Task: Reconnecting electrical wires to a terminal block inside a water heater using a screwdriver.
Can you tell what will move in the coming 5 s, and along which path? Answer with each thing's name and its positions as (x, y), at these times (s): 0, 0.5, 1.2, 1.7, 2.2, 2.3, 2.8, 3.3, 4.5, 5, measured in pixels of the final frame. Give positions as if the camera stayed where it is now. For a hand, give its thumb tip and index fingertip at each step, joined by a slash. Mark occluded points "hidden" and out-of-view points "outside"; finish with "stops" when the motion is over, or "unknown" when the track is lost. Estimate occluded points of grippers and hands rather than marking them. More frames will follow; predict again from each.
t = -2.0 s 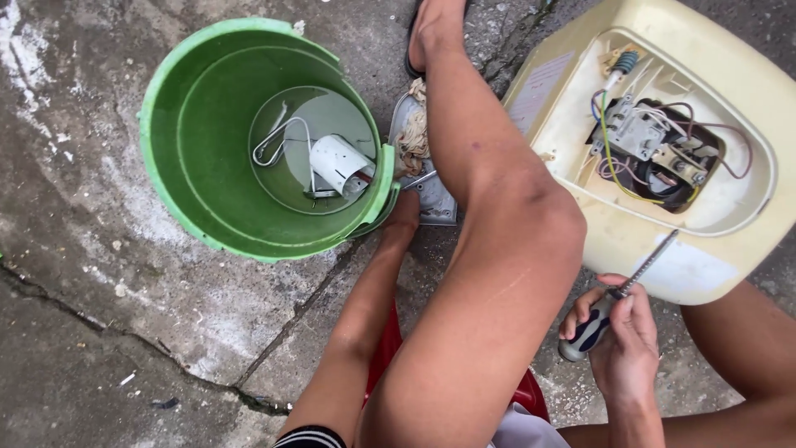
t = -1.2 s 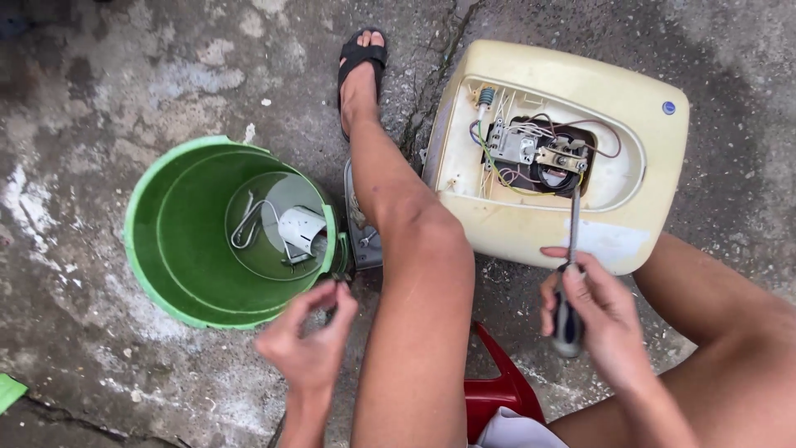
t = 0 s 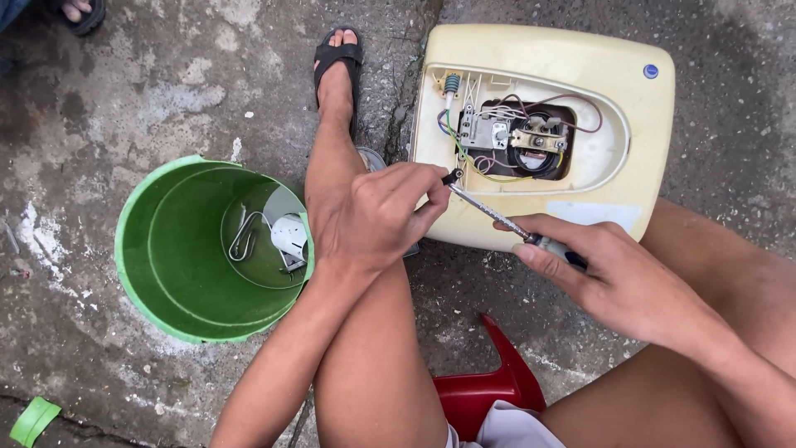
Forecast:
grey and navy handled screwdriver: (532, 238) (547, 207) (519, 122) (513, 123) (532, 123) (531, 120) (479, 75) (484, 84) (519, 93) (516, 94)
small black cable clamp: (451, 177) (448, 156) (456, 98) (455, 95) (456, 96) (456, 96) (455, 99) (453, 101) (457, 105) (453, 109)
left hand: (427, 175)/(428, 196) (440, 157)/(433, 162) (450, 104)/(445, 94) (449, 104)/(444, 94) (435, 97)/(445, 96) (435, 98)/(446, 96) (435, 96)/(444, 99) (440, 100)/(443, 98) (443, 100)/(444, 121) (444, 98)/(439, 119)
right hand: (520, 252)/(496, 225) (540, 224)/(521, 195) (508, 124)/(514, 109) (500, 127)/(506, 117) (488, 120)/(521, 129) (487, 118)/(523, 126) (504, 100)/(525, 93) (502, 99)/(524, 90) (550, 105)/(574, 105) (538, 103)/(567, 111)

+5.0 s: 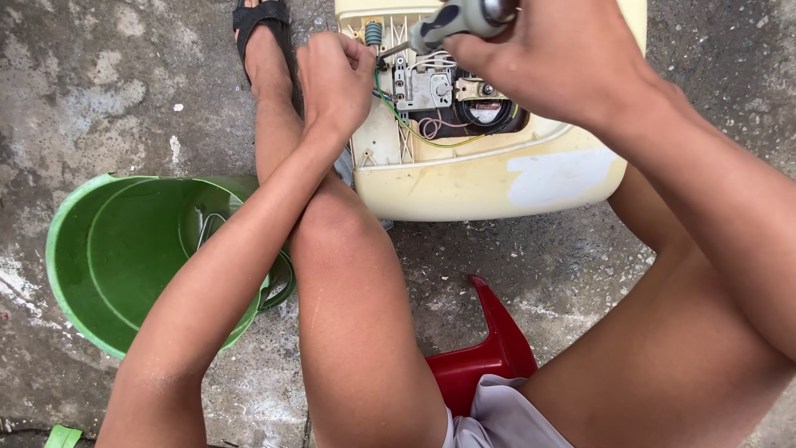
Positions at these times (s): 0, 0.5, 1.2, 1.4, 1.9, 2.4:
grey and navy handled screwdriver: (430, 35) (398, 13) (407, 19) (406, 22) (410, 23) (410, 33)
left hand: (365, 50)/(364, 79) (370, 53)/(372, 68) (368, 44)/(373, 57) stops
right hand: (461, 42)/(497, 47) (382, 37)/(385, 17) (393, 45)/(391, 24) (398, 44)/(389, 26) (400, 43)/(397, 27) (397, 54)/(384, 37)

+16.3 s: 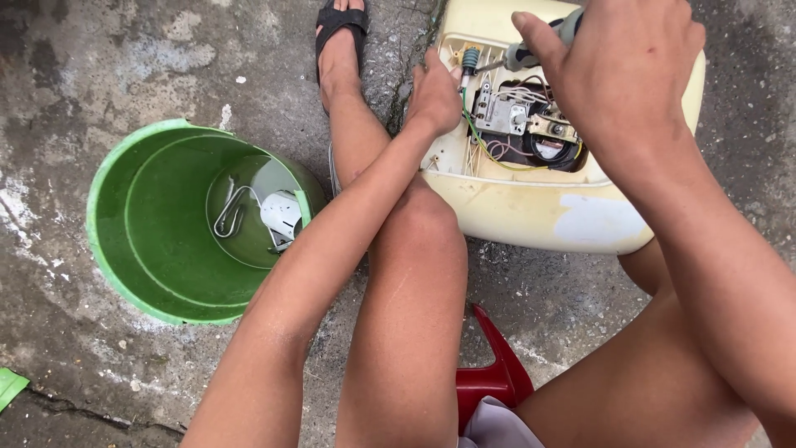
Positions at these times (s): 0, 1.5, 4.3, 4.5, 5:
grey and navy handled screwdriver: (522, 55) (526, 63) (592, 48) (601, 43) outside
left hand: (445, 102)/(436, 53) (448, 104)/(444, 58) (377, 236)/(376, 237) (381, 254)/(382, 249) (404, 32)/(379, 26)
right hand: (522, 16)/outside (519, 41)/(551, 38) (593, 43)/(580, 39) (600, 35)/(597, 33) outside

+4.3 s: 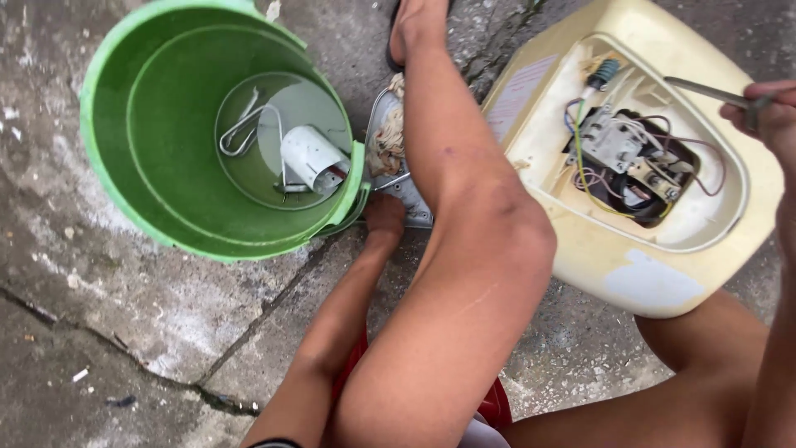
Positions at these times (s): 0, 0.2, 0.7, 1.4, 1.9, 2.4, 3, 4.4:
grey and navy handled screwdriver: (759, 107) outside outside outside outside outside outside (751, 145)
small metal screw: hidden hidden hidden (743, 67) (730, 68) (738, 64) (728, 59) hidden
left hand: (391, 205)/(387, 204) (406, 230)/(409, 225) outside (756, 34)/(726, 34) (738, 55)/(711, 48) (758, 59)/(723, 48) (762, 53)/(697, 40) (599, 83)/(575, 52)
right hand: (765, 102)/(748, 92) outside outside outside outside outside outside (726, 122)/(737, 121)

